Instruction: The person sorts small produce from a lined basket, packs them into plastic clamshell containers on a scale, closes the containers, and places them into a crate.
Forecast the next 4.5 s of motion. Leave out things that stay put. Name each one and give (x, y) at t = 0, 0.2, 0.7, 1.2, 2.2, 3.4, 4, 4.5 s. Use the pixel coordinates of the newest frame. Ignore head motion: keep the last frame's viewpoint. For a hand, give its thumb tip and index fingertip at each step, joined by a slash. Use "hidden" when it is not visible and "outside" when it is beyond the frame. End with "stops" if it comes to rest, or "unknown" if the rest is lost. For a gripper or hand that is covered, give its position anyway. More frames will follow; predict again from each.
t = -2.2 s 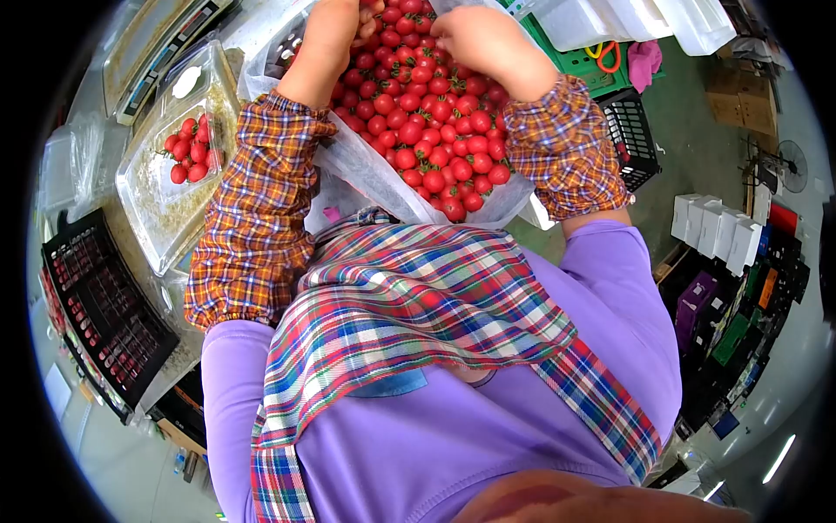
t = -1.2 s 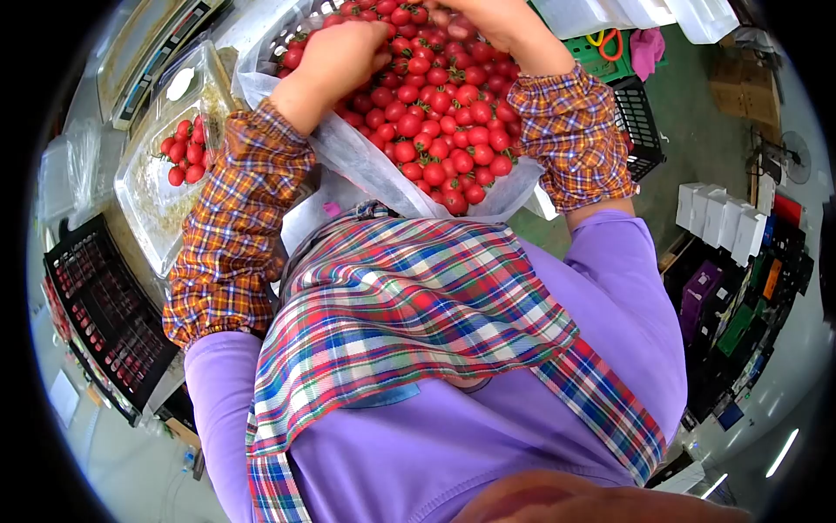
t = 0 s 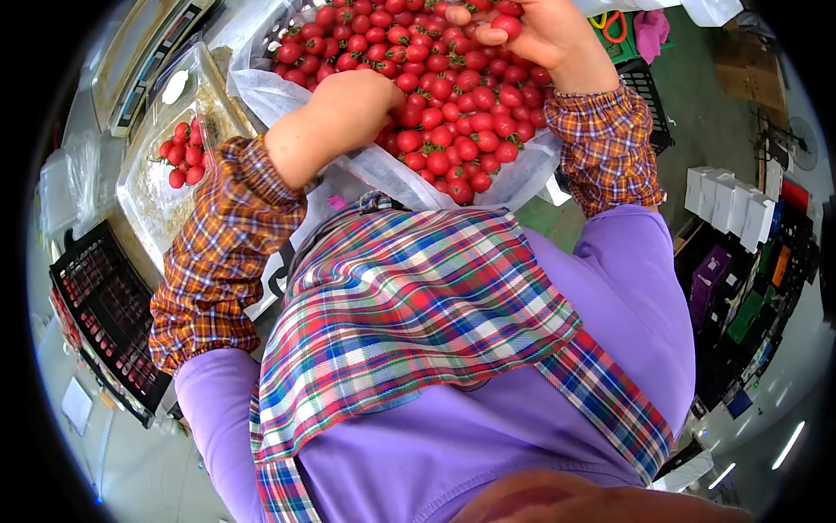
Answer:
handful of cherry tomatoes: hidden hidden hidden (353, 74) hidden (297, 75) (263, 88) (222, 153)
handful of cherry tomatoes: (503, 20) (512, 19) hidden hidden (540, 26) hidden hidden (421, 5)
left hand: (380, 120)/(385, 110) (382, 119)/(382, 109) (384, 114)/(382, 112) (360, 25)/(395, 44) (478, 182)/(475, 175) (285, 31)/(313, 29) (243, 55)/(261, 56) (197, 136)/(212, 126)
right hand: outside outside (486, 110)/(496, 90) (475, 51)/(487, 47) (508, 30)/(518, 30) (446, 94)/(455, 80) (414, 60)/(420, 39) outside

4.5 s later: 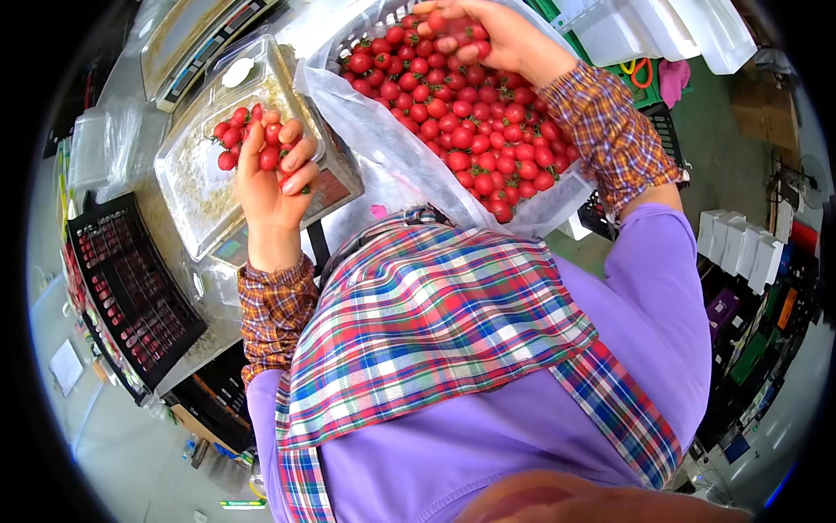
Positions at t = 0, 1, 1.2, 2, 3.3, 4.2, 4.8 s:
handful of cherry tomatoes: (274, 146) (243, 154) (278, 104) hidden hidden hidden hidden
handful of cherry tomatoes: (466, 39) (440, 32) (442, 32) (379, 160) (343, 17) hidden hidden
left hand: (253, 126)/(269, 119) (218, 130)/(238, 115) (251, 61)/(271, 54) (338, 174)/(366, 167) (167, 223)/(170, 206) (175, 233)/(178, 218) (166, 208)/(168, 193)
right hand: (441, 9)/(426, 15) (432, 42)/(431, 32) (439, 42)/(431, 28) (369, 180)/(359, 160) (323, 6)/(306, 9) outside (523, 68)/(531, 60)

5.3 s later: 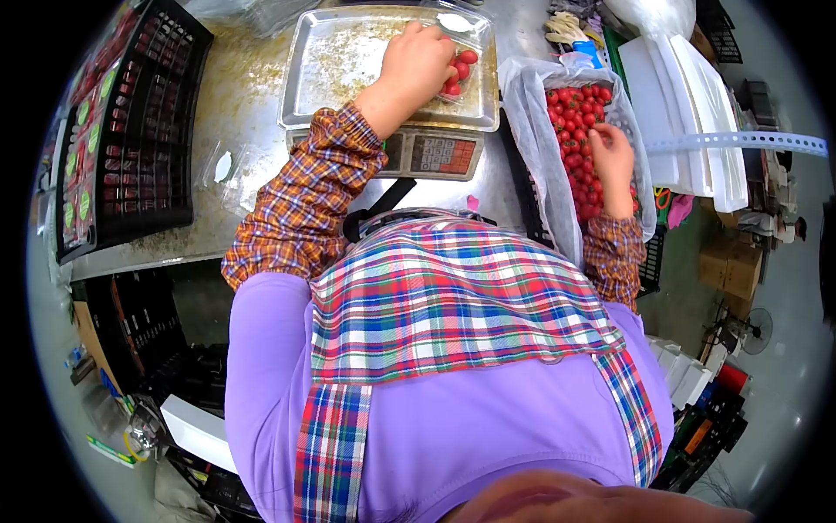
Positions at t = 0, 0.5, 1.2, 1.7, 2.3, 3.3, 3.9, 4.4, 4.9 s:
clear plastic clamshell with green label: (452, 71) (452, 71) (452, 71) (452, 71) (438, 59) (457, 57) (445, 52) hidden hidden
left hand: (457, 69)/(450, 50) (549, 179)/(549, 133) (355, 3)/(350, 1) (297, 15)/(307, 19) (409, 32)/(402, 28) (408, 62)/(412, 28) (400, 78)/(394, 61) outside unknown
right hand: (592, 130)/(597, 128) (516, 155)/(493, 154) (519, 75)/(512, 80) (506, 59)/(503, 47) (450, 63)/(440, 45) (489, 75)/(503, 66) (483, 90)/(485, 80) (345, 43)/(346, 7) (468, 86)/(462, 74)

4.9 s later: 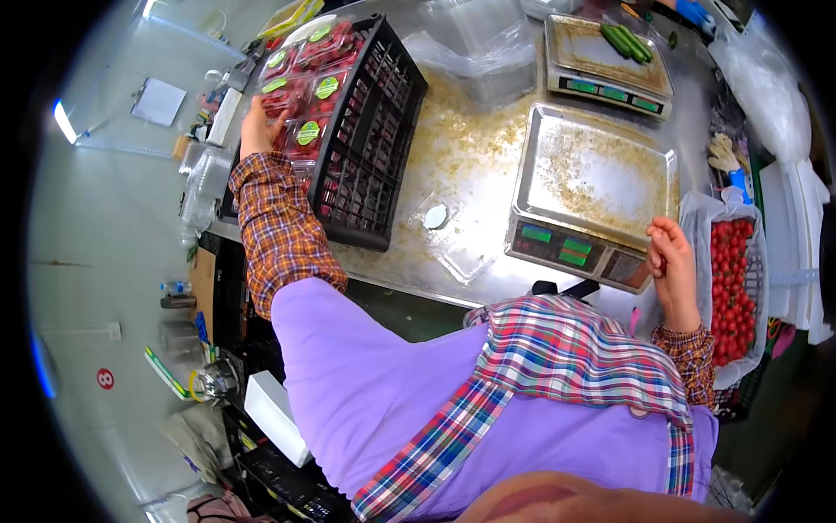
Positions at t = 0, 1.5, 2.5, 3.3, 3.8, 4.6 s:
clear plastic clamshell with green label: (453, 243) (619, 190) (582, 169) stops
handful of cherry tomatoes: hidden hidden (738, 266) (728, 290) (737, 292) hidden
left hand: (253, 94)/(266, 96) (630, 230)/(633, 213) (732, 264)/(736, 260) (735, 288)/(728, 289) (742, 277)/(736, 288) (714, 276)/(715, 264)
right hand: (658, 233)/(654, 220) (739, 303)/(741, 294) (715, 274)/(718, 267) (781, 277)/(774, 278) (708, 301)/(714, 296) (735, 282)/(733, 280)

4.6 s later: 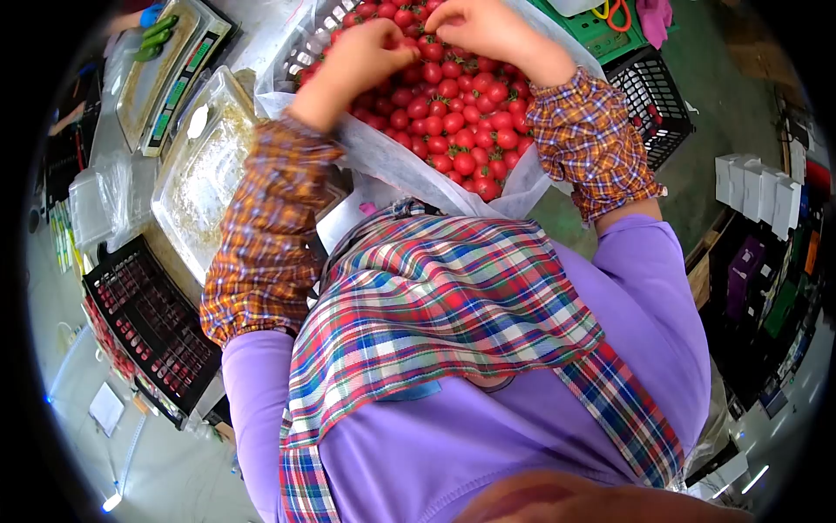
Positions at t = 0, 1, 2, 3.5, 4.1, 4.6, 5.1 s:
handful of cherry tomatoes: hidden hidden (166, 205) (194, 218) hidden hidden hidden
handful of cherry tomatoes: hidden (445, 5) (192, 180) (204, 200) hidden hidden hidden
handful of cherry tomatoes: hidden hidden hidden hidden (336, 119) (408, 124) (385, 128)
handful of cherry tomatoes: hidden hidden hidden hidden (485, 69) (502, 77) (518, 85)
left hand: (408, 56)/(399, 43) (396, 82)/(384, 76) (151, 192)/(163, 179) (408, 163)/(412, 140) (332, 70)/(387, 69) (416, 120)/(433, 120) (435, 193)/(424, 172)
right hand: (434, 28)/(437, 27) outside (166, 172)/(180, 177) (425, 53)/(421, 52) (486, 45)/(460, 57) (472, 162)/(487, 136) (501, 78)/(486, 76)

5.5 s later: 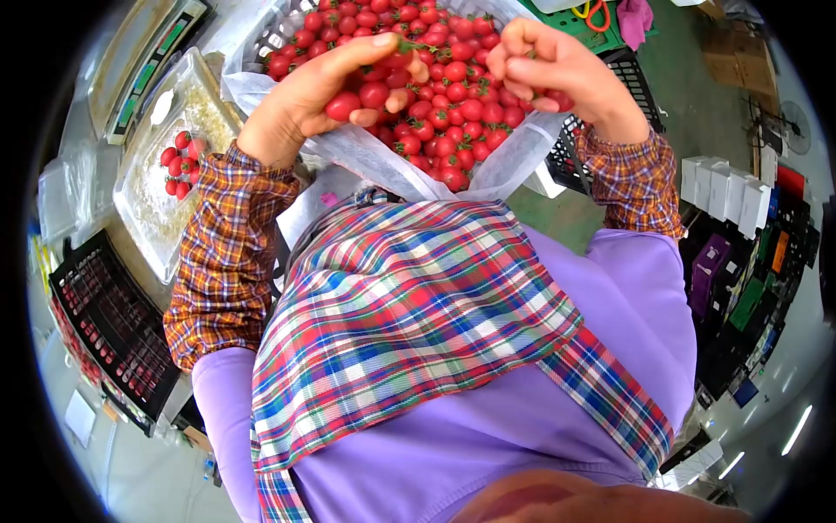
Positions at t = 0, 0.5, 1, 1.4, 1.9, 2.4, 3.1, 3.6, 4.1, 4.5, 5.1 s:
handful of cherry tomatoes: (370, 86) (392, 79) (408, 74) (109, 175) (172, 184) hidden hidden hidden hidden hidden hidden
handful of cherry tomatoes: (554, 94) (498, 87) (446, 85) (192, 90) (181, 150) hidden hidden hidden hidden hidden hidden
red cherry tomato with stem: hidden hidden hidden hidden hidden hidden (331, 56) (353, 44) (375, 59) (345, 85) (274, 122)
red cherry tomato: hidden hidden hidden hidden hidden hidden (358, 41) (396, 48) (430, 68) (576, 35) hidden
left hand: (391, 37)/(424, 63) (449, 132)/(433, 119) (403, 100)/(391, 87) (110, 149)/(113, 138) (140, 191)/(139, 177) (146, 278)/(144, 269) (180, 174)/(173, 168) (192, 135)/(180, 131) (378, 82)/(369, 39) (348, 103)/(340, 61) (279, 129)/(272, 110)
right hand: (508, 67)/(502, 59) (492, 118)/(501, 106) (445, 74)/(432, 79) (155, 78)/(155, 93) (263, 42)/(253, 31) (432, 62)/(410, 42) (347, 64)/(321, 39) (401, 66)/(375, 32) (440, 81)/(404, 44) (600, 43)/(557, 15) (433, 18)/(403, 35)

